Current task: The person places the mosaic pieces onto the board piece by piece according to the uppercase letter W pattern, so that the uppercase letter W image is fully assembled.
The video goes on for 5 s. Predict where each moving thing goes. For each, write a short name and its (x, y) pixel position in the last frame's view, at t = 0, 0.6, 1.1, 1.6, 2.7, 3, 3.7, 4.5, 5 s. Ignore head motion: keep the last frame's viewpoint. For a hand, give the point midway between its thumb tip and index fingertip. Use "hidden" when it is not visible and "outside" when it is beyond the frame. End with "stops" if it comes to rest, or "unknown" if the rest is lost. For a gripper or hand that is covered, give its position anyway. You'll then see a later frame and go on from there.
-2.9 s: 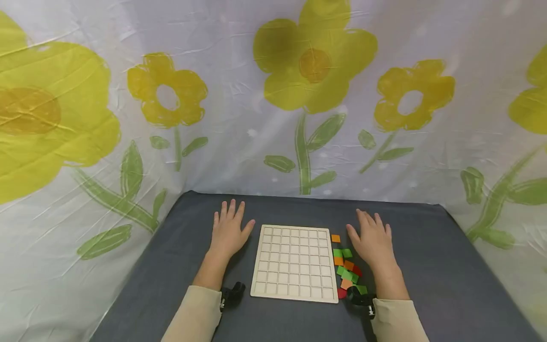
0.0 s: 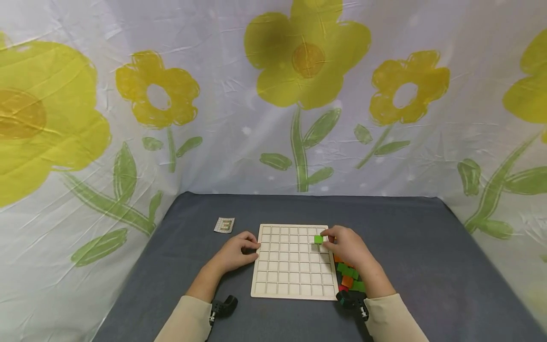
orange square tile: (335, 234) (335, 234) (335, 234) (335, 234) (335, 234) (335, 236) (338, 233) (319, 245) (315, 259)
right hand: (314, 239) (307, 247) (306, 247) (309, 244) (330, 236) (330, 237) (333, 233) (315, 243) (311, 257)

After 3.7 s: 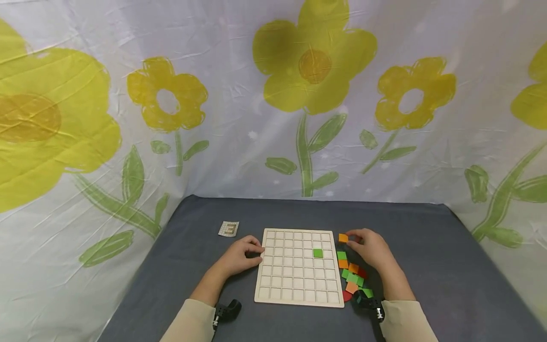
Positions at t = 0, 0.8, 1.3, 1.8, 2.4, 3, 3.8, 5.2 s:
orange square tile: (343, 237) (324, 250) (319, 263) stops
right hand: (338, 238) (320, 248) (316, 261) (315, 262) (318, 259) (332, 251) (337, 251) (332, 246)

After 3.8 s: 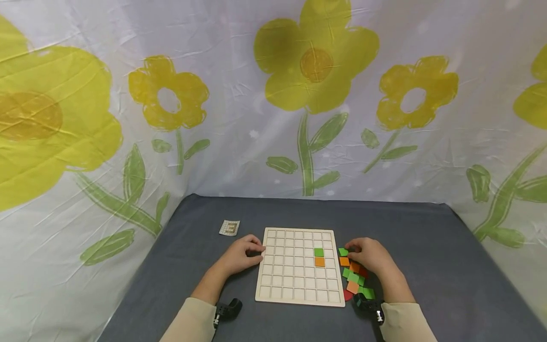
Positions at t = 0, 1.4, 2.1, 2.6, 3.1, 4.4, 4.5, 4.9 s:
green square tile: (344, 252) (339, 245) (325, 265) (320, 276) (319, 274) stops
right hand: (338, 251) (333, 245) (321, 265) (316, 275) (315, 275) (345, 260) (349, 262) (356, 271)

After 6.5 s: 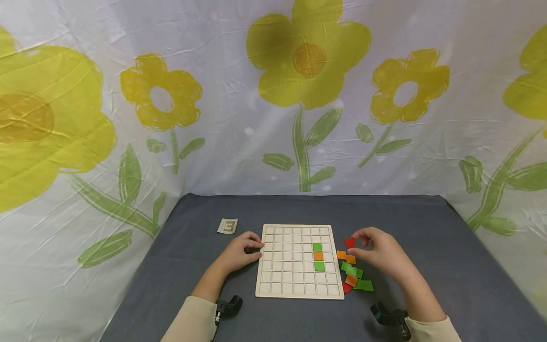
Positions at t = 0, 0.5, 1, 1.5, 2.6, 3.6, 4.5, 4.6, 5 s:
red quarter-circle tile: (350, 242) (329, 253) (318, 268) (320, 274) stops
right hand: (342, 244) (323, 254) (311, 270) (314, 277) (317, 278) (335, 256) (348, 269) stops

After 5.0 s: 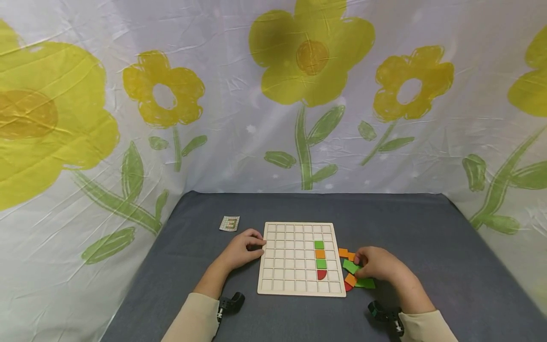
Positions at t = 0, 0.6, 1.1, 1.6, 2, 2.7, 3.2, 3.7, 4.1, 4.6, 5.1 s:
green square tile: (352, 268) (350, 265) (349, 253) (342, 247) (332, 251) (312, 268) (311, 275) stops
right hand: (348, 270) (348, 268) (344, 256) (339, 249) (329, 251) (309, 267) (308, 275) (306, 273) (313, 262) (332, 252) (346, 256)

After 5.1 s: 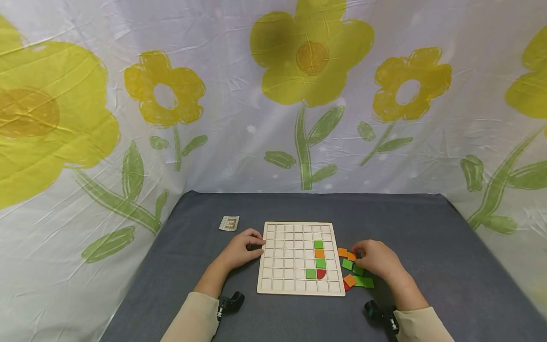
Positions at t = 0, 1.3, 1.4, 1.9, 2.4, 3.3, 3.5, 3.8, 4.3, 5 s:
orange square tile: (351, 256) (344, 244) (343, 243) (328, 244) (309, 257) (299, 276) stops
right hand: (345, 256) (339, 245) (337, 244) (323, 244) (304, 256) (297, 276) (296, 275) (295, 274) (306, 261) (333, 256)

